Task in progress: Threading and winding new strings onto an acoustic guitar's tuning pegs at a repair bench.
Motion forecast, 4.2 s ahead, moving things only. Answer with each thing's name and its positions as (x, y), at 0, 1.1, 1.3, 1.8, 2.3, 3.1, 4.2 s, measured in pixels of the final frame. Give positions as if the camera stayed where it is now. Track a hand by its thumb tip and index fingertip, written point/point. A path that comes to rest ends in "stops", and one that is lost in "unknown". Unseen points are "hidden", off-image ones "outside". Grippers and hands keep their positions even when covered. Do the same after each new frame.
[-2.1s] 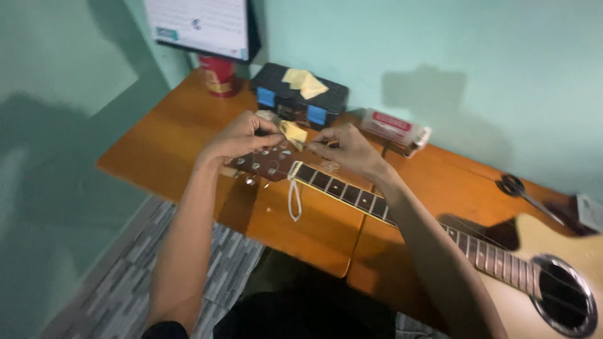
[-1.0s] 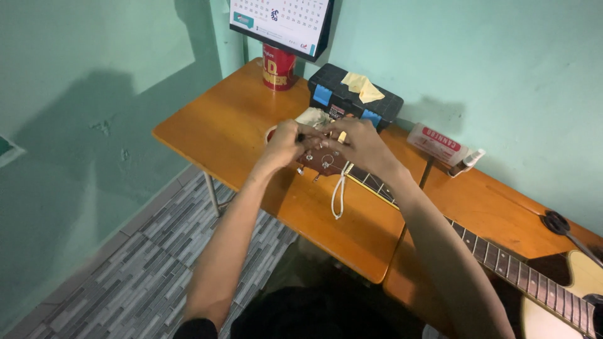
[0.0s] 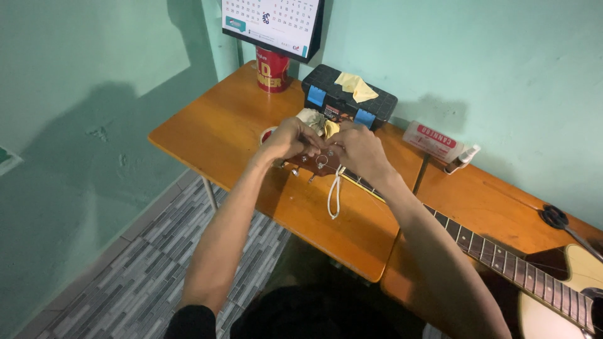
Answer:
thin metal guitar string: (323, 146) (321, 148) (321, 149) (317, 153) (313, 157) (316, 157) (305, 156)
left hand: (318, 155)/(323, 148) (315, 158)/(321, 153) (313, 158)/(320, 153) (310, 158)/(317, 156) (304, 160)/(308, 155) (313, 161)/(314, 159) (301, 164)/(300, 160)
right hand: (331, 148)/(329, 147) (328, 153)/(322, 151) (328, 153)/(322, 151) (323, 155)/(318, 152) (332, 157)/(324, 156) (329, 157)/(321, 157) (313, 158)/(310, 157)

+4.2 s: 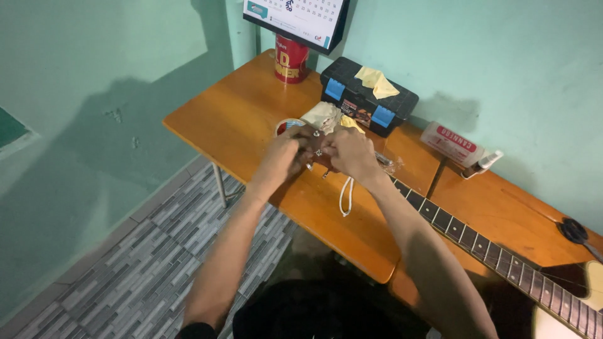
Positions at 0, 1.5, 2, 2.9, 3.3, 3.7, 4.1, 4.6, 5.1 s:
thin metal guitar string: (319, 150) (339, 149) (339, 153) (319, 153) (335, 153) (332, 151) (330, 154) stops
left hand: (315, 157)/(314, 154) (311, 160)/(315, 163) (313, 151)/(307, 154) (319, 160)/(309, 156) (318, 158)/(307, 156) (314, 158)/(309, 161) (308, 165)/(303, 164) (314, 159)/(308, 161) (311, 157)/(306, 160)
right hand: (327, 153)/(324, 151) (357, 142)/(354, 133) (354, 150)/(350, 150) (321, 154)/(318, 149) (349, 151)/(347, 147) (342, 150)/(342, 148) (338, 153)/(340, 151) (335, 156)/(338, 152) (335, 162)/(331, 158)

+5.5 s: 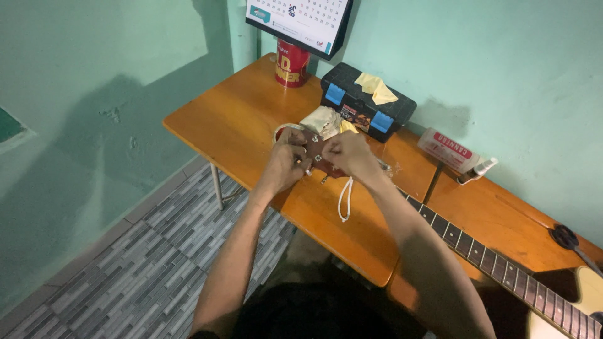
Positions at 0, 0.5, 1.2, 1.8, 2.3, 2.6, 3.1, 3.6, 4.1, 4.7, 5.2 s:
thin metal guitar string: (322, 156) (331, 156) (330, 155) (330, 157) (333, 157) (342, 165) stops
left hand: (312, 163)/(305, 166) (314, 164)/(310, 168) (311, 165)/(307, 167) (311, 168)/(308, 162) (312, 168)/(308, 169) (313, 167)/(310, 171) (312, 172)/(314, 173) (313, 175)/(314, 170) (302, 180)/(303, 170) (308, 167)/(314, 180) (303, 166)/(302, 169)
right hand: (322, 158)/(319, 154) (342, 157)/(336, 149) (344, 162)/(335, 152) (344, 167)/(333, 151) (352, 165)/(340, 148) (371, 176)/(368, 169) (372, 178)/(370, 170) (370, 180)/(362, 175) (378, 182)/(367, 177) stops

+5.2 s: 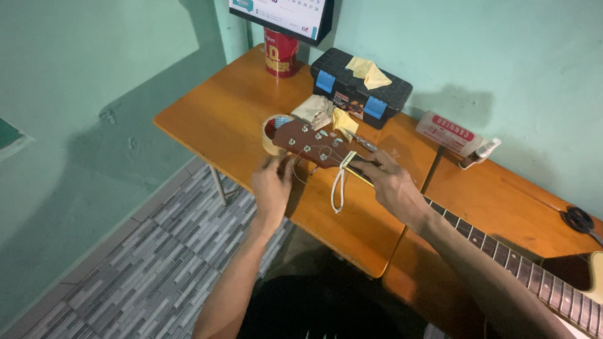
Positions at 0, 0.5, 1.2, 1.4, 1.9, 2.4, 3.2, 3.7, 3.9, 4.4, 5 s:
thin metal guitar string: (333, 156) (333, 157) (332, 157) (332, 156) (332, 156) (333, 156) (318, 153) (334, 150) (333, 152) (328, 152) (323, 148)
left hand: (292, 159)/(291, 163) (286, 159)/(291, 153) (304, 168)/(295, 168) (303, 164)/(295, 168) (292, 157)/(291, 149) (292, 158)/(293, 157) (295, 160)/(292, 168) (295, 157)/(291, 168) (295, 159)/(292, 168) stops
right hand: (372, 174)/(354, 167) (369, 172)/(352, 164) (369, 172)/(354, 166) (370, 172)/(354, 167) (369, 170)/(354, 163) (368, 171)/(353, 164) (317, 157)/(317, 148) (340, 145)/(340, 144) (333, 157)/(336, 154) (329, 158)/(333, 158) (314, 143)/(322, 147)

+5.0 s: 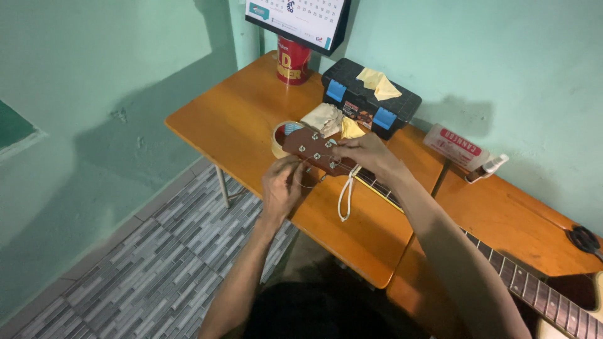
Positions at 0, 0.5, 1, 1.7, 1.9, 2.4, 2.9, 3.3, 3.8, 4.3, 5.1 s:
left hand: (304, 165)/(304, 170) (305, 171)/(298, 171) (308, 174)/(301, 179) (314, 169)/(302, 177) (312, 170)/(305, 184) (300, 165)/(312, 185) (309, 165)/(306, 179) (303, 166)/(312, 179) (308, 165)/(308, 183) (299, 164)/(314, 184) (306, 171)/(308, 172)

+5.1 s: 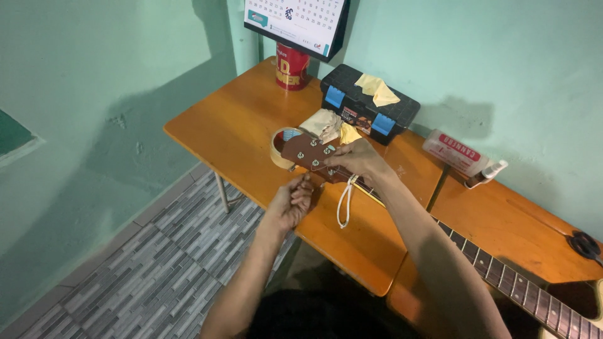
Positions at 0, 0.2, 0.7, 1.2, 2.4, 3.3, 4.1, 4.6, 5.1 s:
thin metal guitar string: (327, 164) (327, 164) (341, 167) (344, 173) stops
left hand: (305, 178)/(306, 178) (303, 170)/(312, 192) (308, 177)/(306, 193) (299, 175)/(314, 185) (313, 173)/(306, 186) (309, 182)/(301, 188) (314, 178)/(302, 185) (301, 174)/(305, 184) (312, 177)/(306, 192)
right hand: (321, 165)/(330, 160) (321, 165)/(330, 162) (345, 172)/(342, 164) (378, 207)/(366, 183) (402, 217)/(396, 205) (407, 206)/(402, 197) stops

